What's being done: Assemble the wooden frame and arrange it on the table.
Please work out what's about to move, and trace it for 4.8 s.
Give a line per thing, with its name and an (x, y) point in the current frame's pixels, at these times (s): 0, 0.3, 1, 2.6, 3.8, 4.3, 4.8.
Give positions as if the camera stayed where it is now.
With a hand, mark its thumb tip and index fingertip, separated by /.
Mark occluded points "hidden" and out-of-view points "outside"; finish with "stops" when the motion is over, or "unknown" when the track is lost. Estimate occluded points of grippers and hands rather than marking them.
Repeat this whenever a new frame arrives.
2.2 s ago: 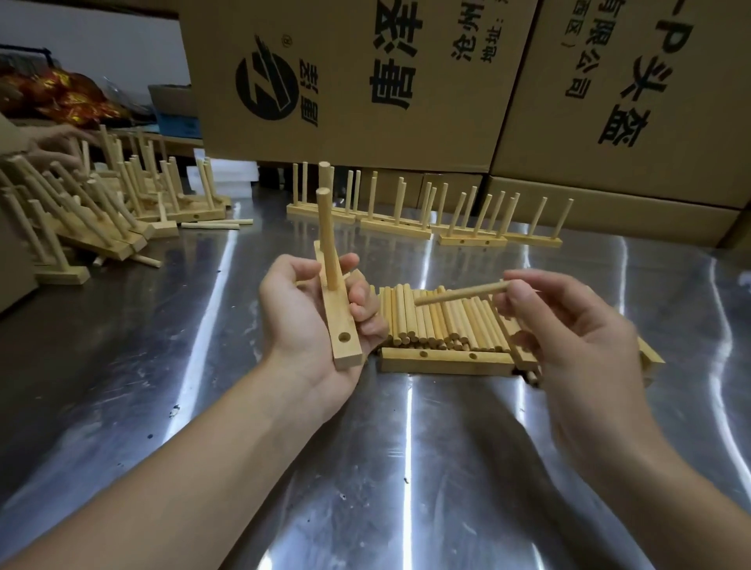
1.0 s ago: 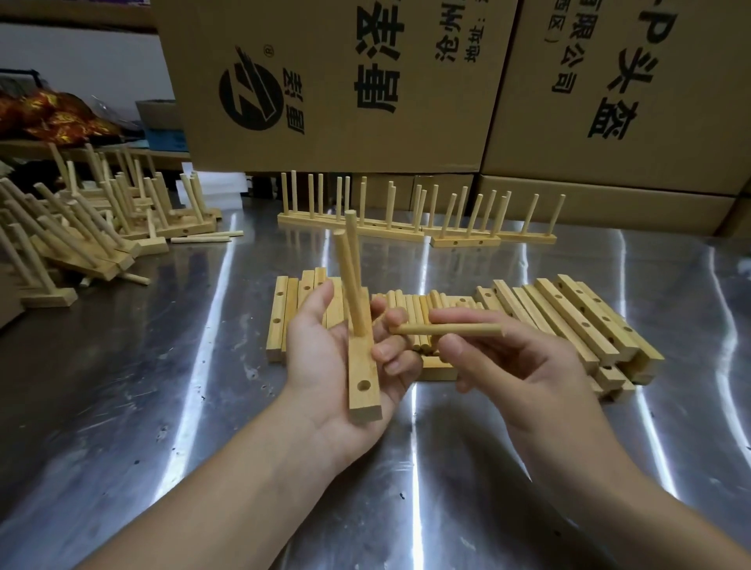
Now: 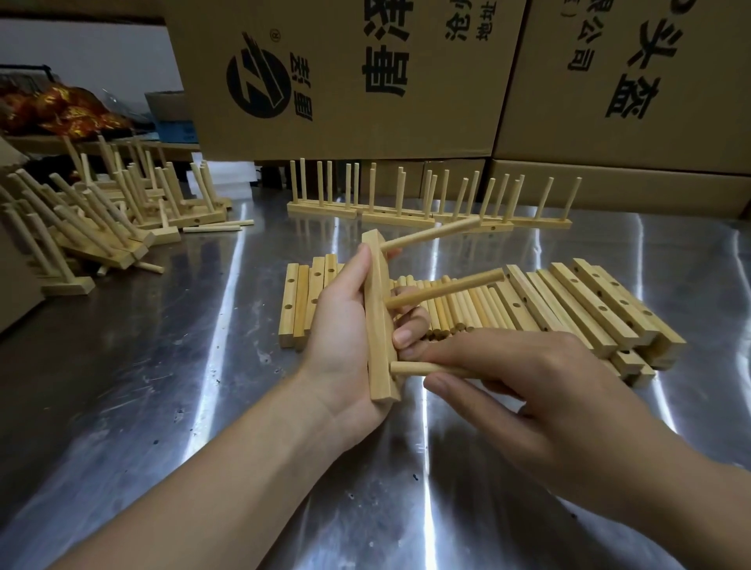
wooden base bar with upright pegs: (379, 317) (384, 312) (393, 318) hidden hidden hidden (549, 228)
round wooden dowel: (437, 370) (429, 379) (411, 397) hidden hidden hidden (587, 203)
left hand: (371, 243)/(414, 266) (380, 235)/(430, 282) (392, 241)/(432, 265) unknown
right hand: (431, 373)/(405, 356) (425, 386)/(420, 385) (420, 388)/(435, 432) unknown

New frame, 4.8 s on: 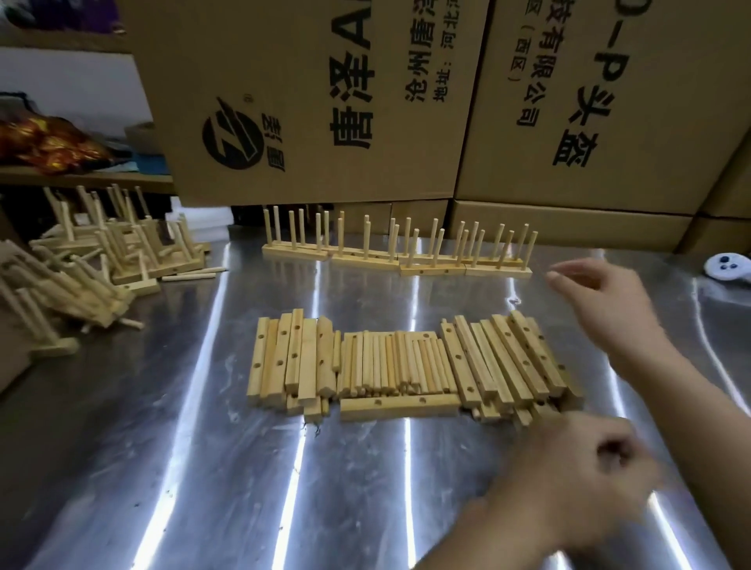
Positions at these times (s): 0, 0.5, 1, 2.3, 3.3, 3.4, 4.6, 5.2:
wooden base bar with drilled holes: (536, 350) (536, 350) (536, 347) (411, 374) (302, 361) (300, 360) (324, 385) (319, 380)

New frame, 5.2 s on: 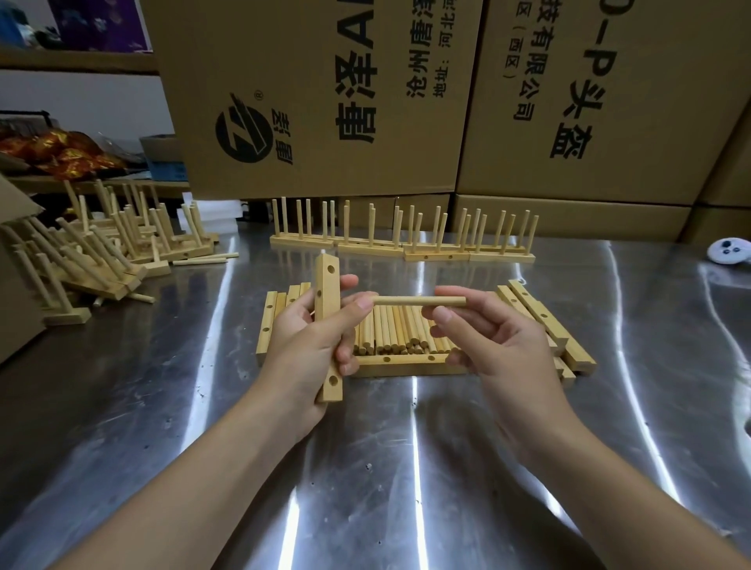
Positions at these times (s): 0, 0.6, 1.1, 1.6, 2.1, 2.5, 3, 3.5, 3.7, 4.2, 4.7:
wooden base bar with drilled holes: (329, 328) (368, 352) (376, 358) (390, 338) (397, 326) (401, 337) (410, 329) (282, 316) (293, 316) (305, 320) (309, 320)
round wooden dowel: (418, 301) (433, 304) (429, 316) (427, 323) (446, 337) (419, 339) (432, 336) (310, 241) (320, 243) (335, 249) (341, 252)
left hand: (370, 302)/(360, 283) (367, 297)/(413, 309) (382, 301)/(404, 359) (392, 311)/(430, 300) (396, 315)/(418, 310) (397, 328)/(410, 298) (411, 327)/(422, 291) (262, 271)/(286, 268) (270, 274)/(293, 268) (281, 278)/(303, 274) (290, 276)/(311, 274)
right hand: (442, 312)/(440, 287) (444, 311)/(433, 330) (436, 317)/(427, 323) (431, 321)/(436, 343) (423, 330)/(428, 343) (427, 328)/(429, 367) (434, 314)/(418, 351) (426, 351)/(419, 338) (399, 347)/(392, 328) (400, 351)/(376, 342) (381, 314)/(372, 301)

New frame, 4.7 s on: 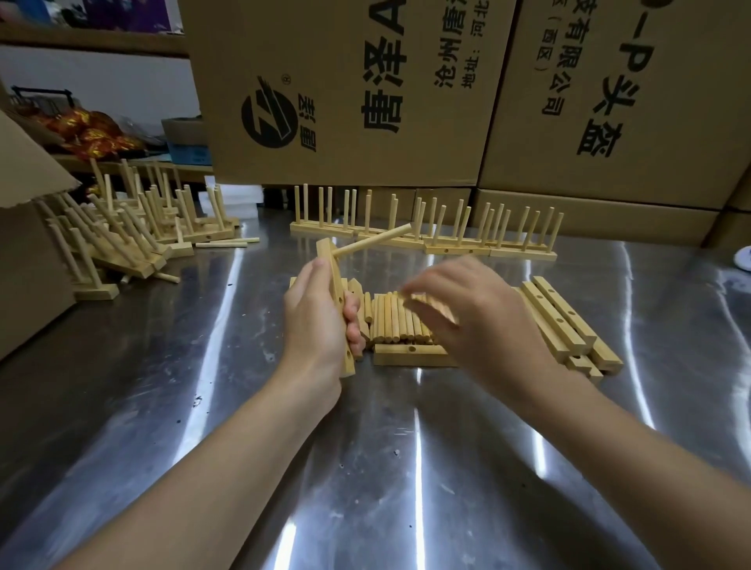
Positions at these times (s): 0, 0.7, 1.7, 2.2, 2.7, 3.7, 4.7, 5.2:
wooden base bar with drilled holes: (337, 306) (346, 313) (383, 332) (393, 338) (399, 343) (411, 309) (378, 282) (301, 299)
round wooden dowel: (372, 240) (380, 241) (438, 260) (467, 285) (477, 305) (462, 308) (436, 267) (323, 228)
round wooden dowel: (425, 300) (434, 291) (443, 339) (440, 347) (414, 348) (417, 344) (415, 323) (339, 267)
left hand: (321, 261)/(340, 260) (392, 279)/(364, 260) (385, 276)/(429, 282) (407, 279)/(438, 326) (406, 276)/(457, 273) (410, 281)/(436, 279) (367, 254)/(397, 264) (283, 253)/(319, 257)
right hand: (412, 303)/(404, 290) (462, 301)/(475, 280) (419, 341)/(420, 325) (412, 348)/(416, 346) (419, 351)/(405, 383) (415, 340)/(404, 385) (432, 306)/(416, 349) (455, 333)/(455, 304)

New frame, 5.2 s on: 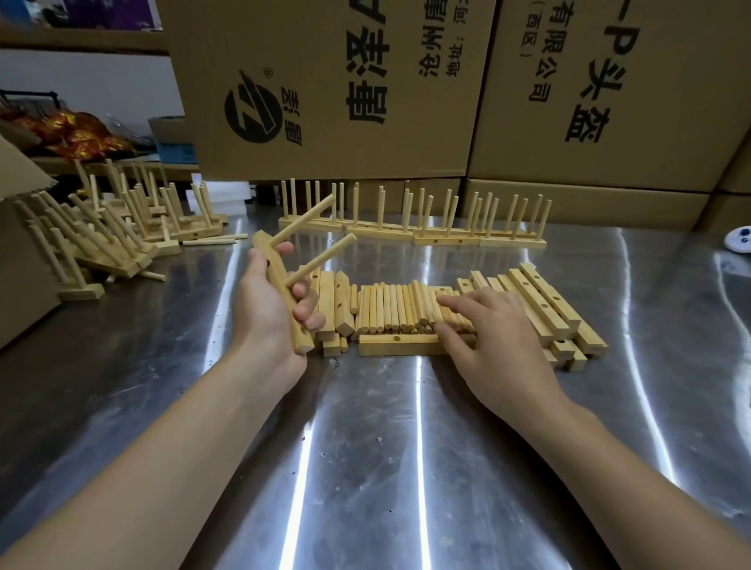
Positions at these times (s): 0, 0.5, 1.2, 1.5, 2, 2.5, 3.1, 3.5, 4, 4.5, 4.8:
wooden base bar with drilled holes: (283, 291) (290, 294) (291, 294) (292, 295) (318, 303) (323, 299) (325, 298) (328, 298) (328, 298) (341, 307) (335, 297)
round wooden dowel: (302, 220) (310, 222) (314, 223) (313, 223) (337, 222) (346, 216) (358, 223) (369, 233) (372, 233) (400, 248) (387, 237)
round wooden dowel: (320, 259) (330, 263) (333, 264) (332, 264) (346, 260) (356, 257) (368, 266) (379, 280) (382, 282) (398, 308) (390, 294)
round wooden dowel: hidden hidden hidden (420, 277) (409, 287) (401, 308) (380, 332) (378, 341) (365, 354) (363, 368) (361, 355)
left hand: (262, 246)/(300, 249) (265, 247)/(307, 251) (267, 248)/(310, 253) (268, 247)/(309, 254) (306, 257)/(343, 259) (313, 252)/(353, 254) (314, 249)/(357, 254) (316, 247)/(359, 254) (319, 244)/(362, 254) (337, 247)/(365, 322) (326, 239)/(364, 255)
right hand: (438, 321)/(439, 292) (394, 324)/(392, 294) (385, 344)/(374, 326) (436, 274)/(432, 269) (426, 294)/(430, 274) (409, 312)/(413, 299) (384, 333)/(376, 332) (382, 336)/(370, 333) (370, 347)/(368, 371) (374, 354)/(383, 397) (366, 355)/(360, 356)

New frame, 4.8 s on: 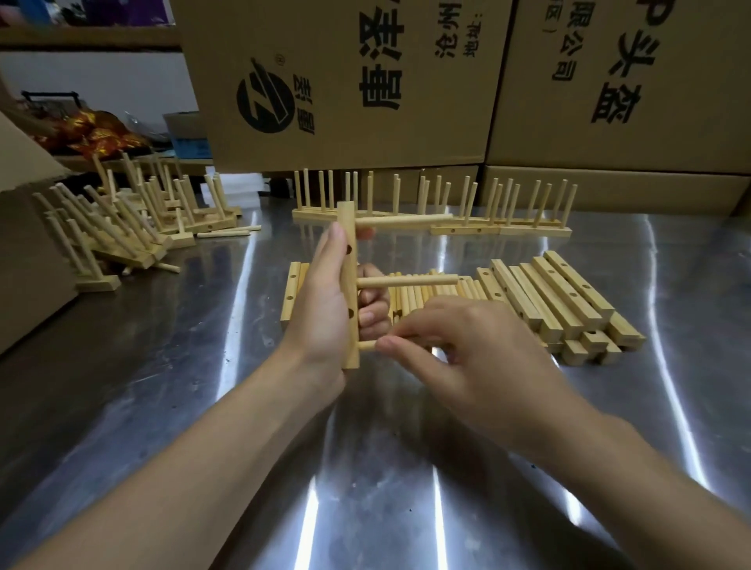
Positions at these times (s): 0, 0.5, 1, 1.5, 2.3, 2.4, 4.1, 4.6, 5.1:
wooden base bar with drilled holes: (350, 284) (369, 292) (377, 287) (366, 282) (334, 284) (343, 280) hidden (323, 216) (323, 216)
round wooden dowel: (404, 220) (436, 234) (452, 232) (428, 223) (346, 205) (358, 202) hidden (296, 190) (296, 190)
round wooden dowel: (407, 281) (427, 302) (436, 304) (424, 290) (377, 252) (390, 252) hidden (317, 193) (317, 193)
round wooden dowel: (378, 344) (371, 359) (372, 360) (377, 350) (411, 299) (423, 303) hidden (343, 197) (343, 197)
left hand: (339, 223)/(380, 241) (361, 226)/(406, 249) (380, 221)/(417, 253) (354, 224)/(397, 241) (298, 237)/(341, 233) (309, 234)/(353, 225) unknown
right hand: (383, 345)/(376, 346) (373, 352)/(388, 396) (377, 359)/(389, 406) (380, 352)/(381, 358) (367, 342)/(385, 337) (375, 343)/(377, 337) unknown

